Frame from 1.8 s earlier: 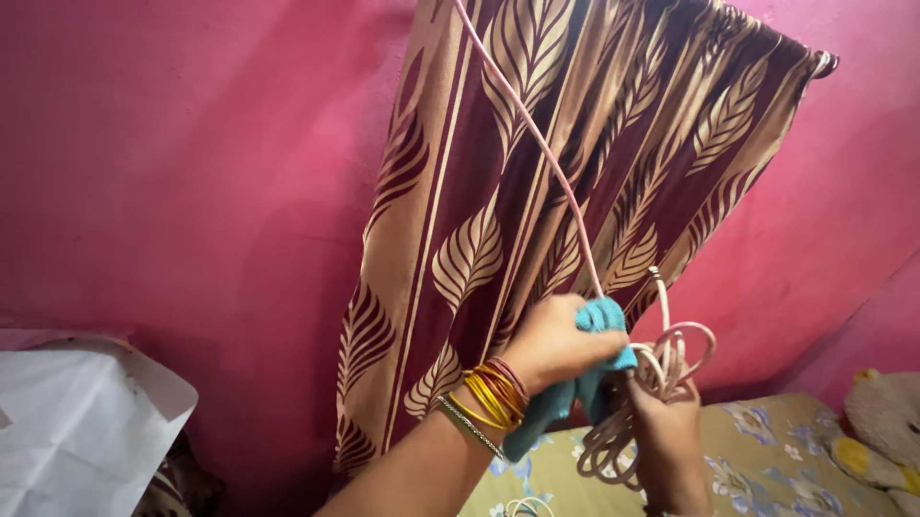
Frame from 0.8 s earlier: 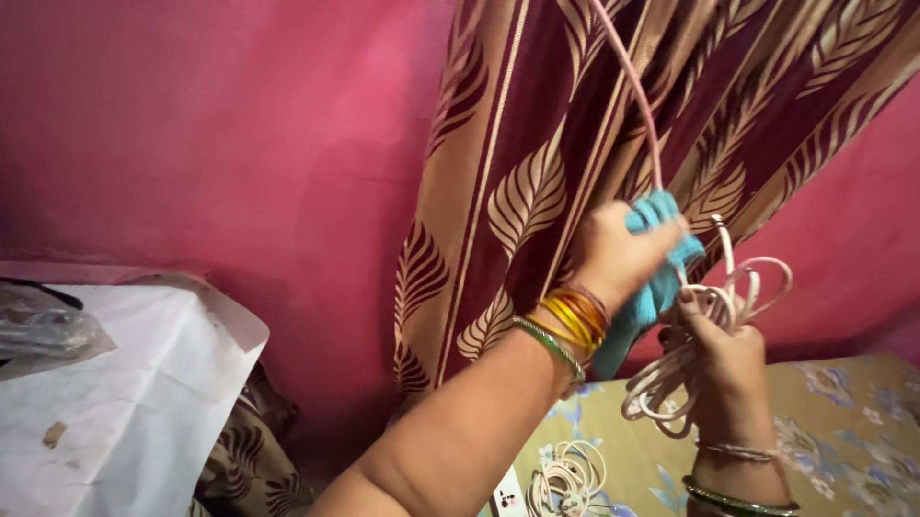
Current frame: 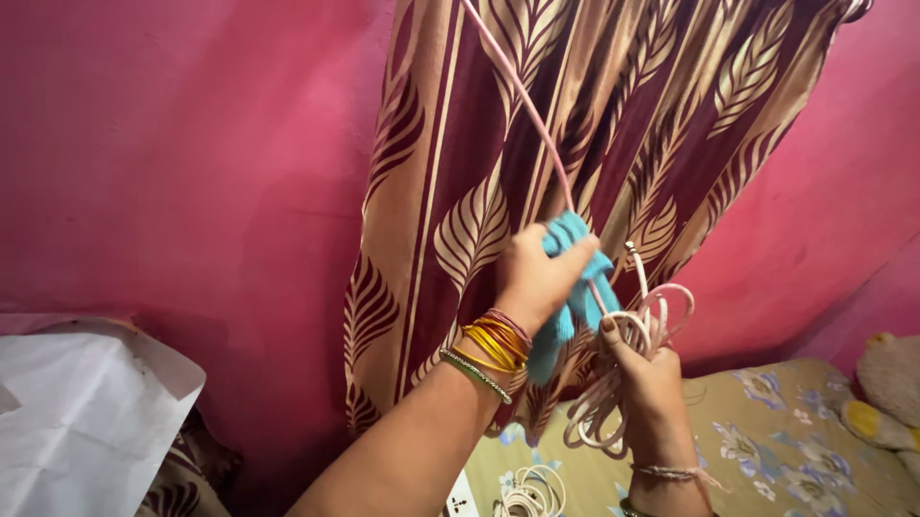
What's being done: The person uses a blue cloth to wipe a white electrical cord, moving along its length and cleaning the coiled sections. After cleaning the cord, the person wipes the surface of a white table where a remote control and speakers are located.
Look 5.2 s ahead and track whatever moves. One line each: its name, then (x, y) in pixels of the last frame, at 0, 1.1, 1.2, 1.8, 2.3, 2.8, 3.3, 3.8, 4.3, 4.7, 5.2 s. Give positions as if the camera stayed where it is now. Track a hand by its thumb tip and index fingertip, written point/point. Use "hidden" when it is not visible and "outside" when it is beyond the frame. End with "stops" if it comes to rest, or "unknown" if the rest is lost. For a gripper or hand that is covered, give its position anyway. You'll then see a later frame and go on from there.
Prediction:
blue cloth: (578, 294) (596, 356) (589, 366) (614, 341) (602, 362) (584, 429) (593, 349) (674, 345) (638, 325) (583, 323) (536, 258)
coiled white cord with metal connector: (630, 352) (643, 336) (650, 340) (659, 339) (671, 326) (671, 332) (668, 313) (677, 297) (650, 297) (624, 340) (637, 328)
left hand: (596, 251)/(574, 252) (621, 361)/(577, 334) (617, 389)/(582, 345) (641, 361)/(607, 335) (640, 411)/(617, 340) (632, 413)/(636, 412) (616, 407)/(592, 373) (690, 381)/(684, 320) (659, 316)/(648, 292) (632, 309)/(625, 291) (591, 259)/(556, 223)
right hand: (610, 330)/(605, 331) (634, 311)/(621, 313) (640, 315)/(631, 312) (652, 307)/(642, 305) (656, 293)/(652, 291) (664, 306)/(655, 304) (637, 295)/(645, 299) (681, 303)/(643, 286) (643, 311)/(661, 293) (610, 355)/(647, 312) (599, 358)/(607, 339)

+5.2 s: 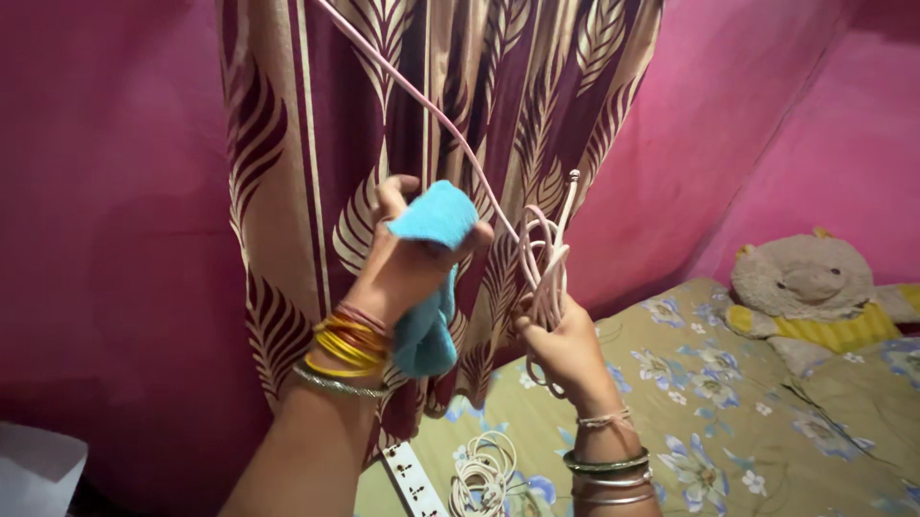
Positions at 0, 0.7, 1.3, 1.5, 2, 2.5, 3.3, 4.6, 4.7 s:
blue cloth: (434, 237) (580, 320) (504, 217) (511, 241) (505, 225) (492, 185) (531, 263) (549, 281) (542, 242)
coiled white cord with metal connector: (545, 284) (566, 268) (557, 279) (546, 284) (567, 292) (574, 294) (595, 303) (607, 310) (607, 310)
left hand: (485, 228)/(447, 200) (565, 326)/(589, 305) (515, 245)/(497, 235) (513, 208)/(484, 205) (515, 185)/(499, 180) (497, 150)/(485, 156) (537, 231)/(532, 237) (574, 270)/(553, 260) (558, 231)/(521, 226)
right hand: (517, 319)/(521, 300) (530, 323)/(533, 299) (526, 298)/(529, 302) (518, 315)/(519, 311) (533, 300)/(535, 320) (542, 299)/(544, 312) (583, 299)/(560, 304) (592, 297)/(574, 304) (592, 295)/(576, 306)

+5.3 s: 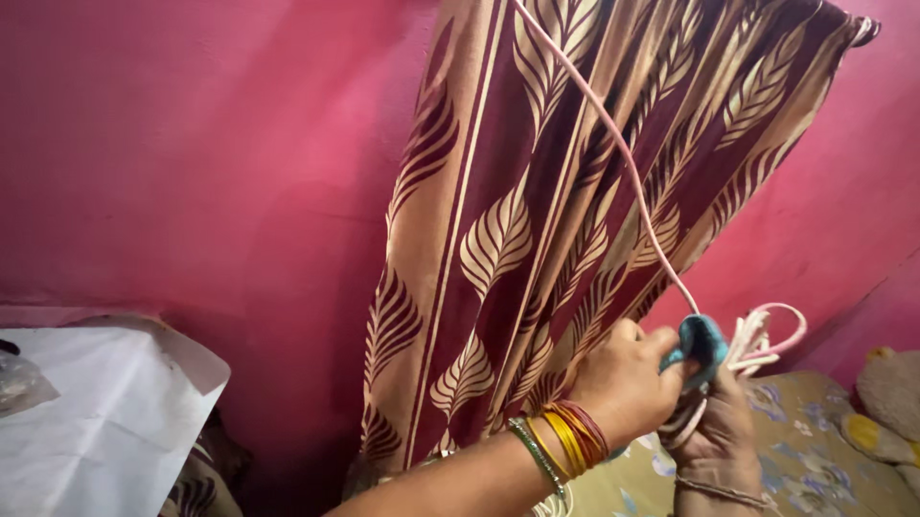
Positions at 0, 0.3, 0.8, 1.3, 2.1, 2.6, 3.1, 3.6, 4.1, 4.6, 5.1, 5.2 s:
blue cloth: (696, 349) (700, 345) (670, 314) (637, 252) (704, 337) (692, 357) (680, 301) (627, 188) (610, 275) (627, 302) (642, 337) (640, 368)
coiled white cord with metal connector: (733, 366) (735, 364) (715, 371) (714, 370) (727, 365) (747, 362) (723, 338) (698, 340) (660, 349) (669, 341) (676, 352) (690, 352)
left hand: (692, 368)/(671, 348) (684, 356)/(652, 330) (694, 313)/(664, 316) (656, 253)/(639, 254) (695, 368)/(669, 321) (693, 401)/(676, 378) (706, 340)/(656, 311) (642, 206)/(611, 196) (631, 279)/(609, 287) (652, 335)/(606, 303) (667, 391)/(643, 352) (668, 424)/(640, 398)
right hand: (709, 344)/(684, 342) (704, 347)/(689, 342) (692, 353)/(672, 355) (690, 351)/(676, 366) (702, 349)/(674, 341) (702, 340)/(683, 344) (691, 330)/(655, 330) (675, 320)/(664, 332) (637, 333)/(626, 345) (640, 336)/(617, 339) (636, 344)/(618, 346) (636, 336)/(619, 340)

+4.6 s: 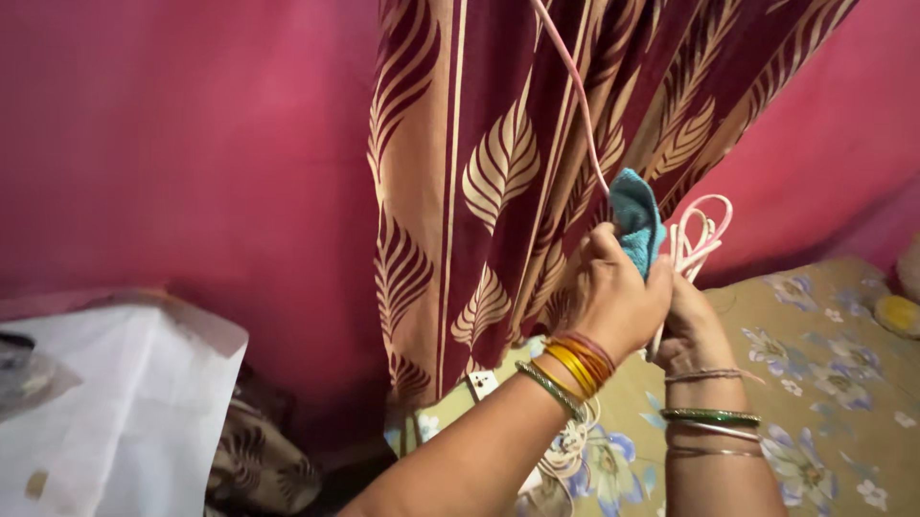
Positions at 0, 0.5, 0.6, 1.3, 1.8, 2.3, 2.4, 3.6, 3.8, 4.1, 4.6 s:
blue cloth: (635, 227) (652, 267) (650, 300) (622, 343) (643, 324) (644, 224) (588, 162) (599, 268) (596, 267) (586, 268) (602, 348)
coiled white cord with metal connector: (684, 261) (692, 273) (706, 273) (683, 296) (694, 292) (712, 298) (716, 300) (708, 324) (703, 318) (691, 308) (696, 316)
left hand: (665, 259)/(613, 231) (681, 322)/(654, 282) (683, 355)/(652, 331) (669, 396)/(637, 382) (678, 381)/(636, 356) (696, 244)/(610, 204) (642, 169)/(556, 150) (641, 188)/(590, 192) (631, 196)/(583, 196) (616, 197)/(567, 199) (651, 385)/(588, 383)
right hand: (653, 259)/(628, 265) (647, 270)/(628, 274) (648, 262)/(629, 269) (630, 281)/(619, 289) (639, 283)/(622, 291) (670, 292)/(639, 286) (673, 288)/(652, 290) (676, 295)/(662, 312) (668, 297)/(652, 311) (654, 298)/(640, 310) (652, 301)/(628, 310)

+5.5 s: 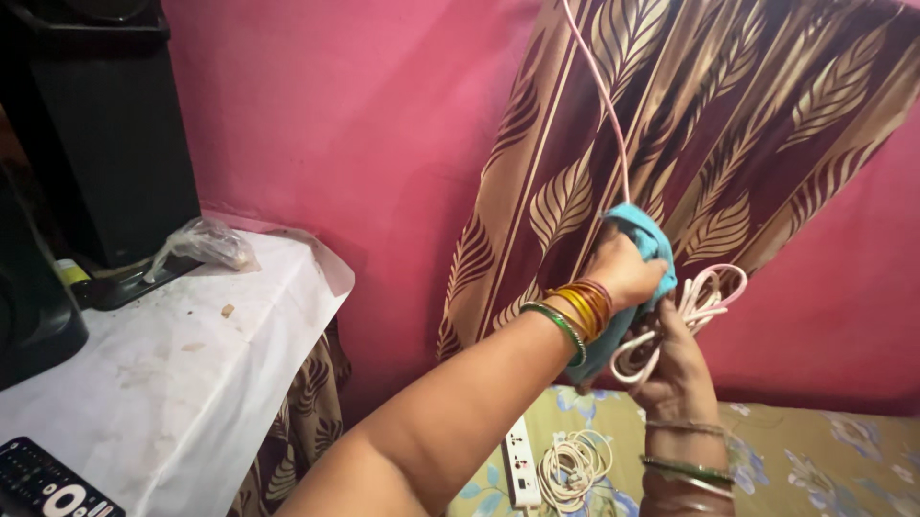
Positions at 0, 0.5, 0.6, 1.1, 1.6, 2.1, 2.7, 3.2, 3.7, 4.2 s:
blue cloth: (643, 266) (646, 304) (644, 292) (637, 302) (633, 326) (619, 393) (571, 323) (617, 308) (546, 379) (557, 361)
coiled white cord with metal connector: (683, 316) (686, 301) (679, 298) (681, 293) (684, 298) (690, 304) (663, 292) (659, 295) (656, 298) (685, 269)
left hand: (671, 260)/(626, 236) (655, 327)/(637, 321) (646, 315)/(635, 305) (653, 331)/(646, 303) (645, 354)/(645, 318) (636, 348)/(655, 336) (599, 354)/(636, 319) (606, 376)/(629, 306) (615, 333)/(624, 298) (602, 259)/(632, 278)
right hand: (673, 289)/(646, 292) (672, 285)/(650, 298) (655, 287)/(638, 295) (661, 290)/(636, 293) (670, 302)/(625, 299) (717, 306)/(650, 285) (635, 283)/(598, 282) (641, 274)/(614, 275) (656, 286)/(632, 277) (687, 270)/(663, 255)

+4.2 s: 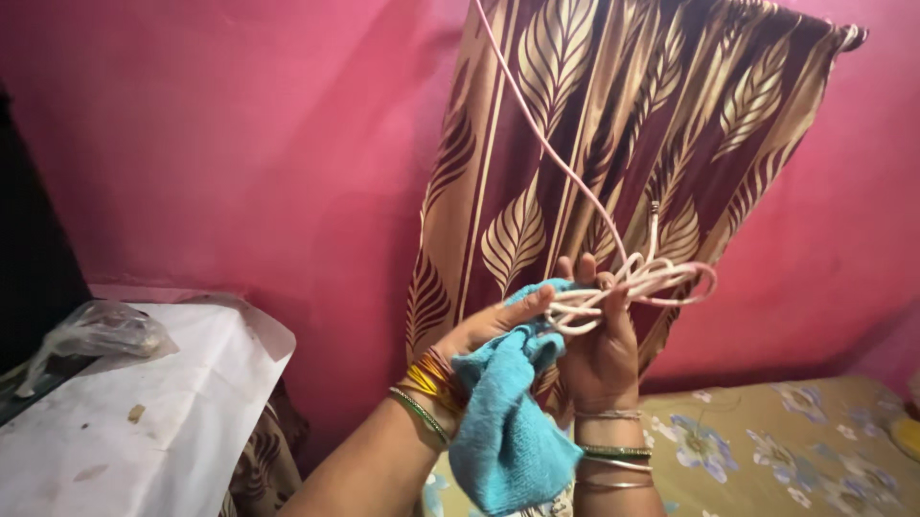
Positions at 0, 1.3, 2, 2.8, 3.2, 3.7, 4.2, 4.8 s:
blue cloth: (510, 409) (602, 203) (610, 264) (568, 296) (548, 378) (522, 379) (577, 306) (572, 326)
coiled white cord with metal connector: (625, 287) (651, 261) (645, 270) (655, 256) (625, 280) (631, 264) (641, 244) (631, 234)
left hand: (542, 293)/(575, 305) (583, 209)/(614, 183) (616, 281)/(604, 275) (612, 316)/(615, 294) (591, 325)/(587, 301) (588, 297)/(610, 301) (605, 286)/(604, 262) (612, 275)/(601, 269)
right hand: (628, 288)/(602, 275) (635, 271)/(622, 273) (619, 285)/(611, 284) (634, 264)/(619, 266) (613, 272)/(609, 275) (648, 258)/(625, 246) (619, 257)/(597, 250) (632, 253)/(605, 242)

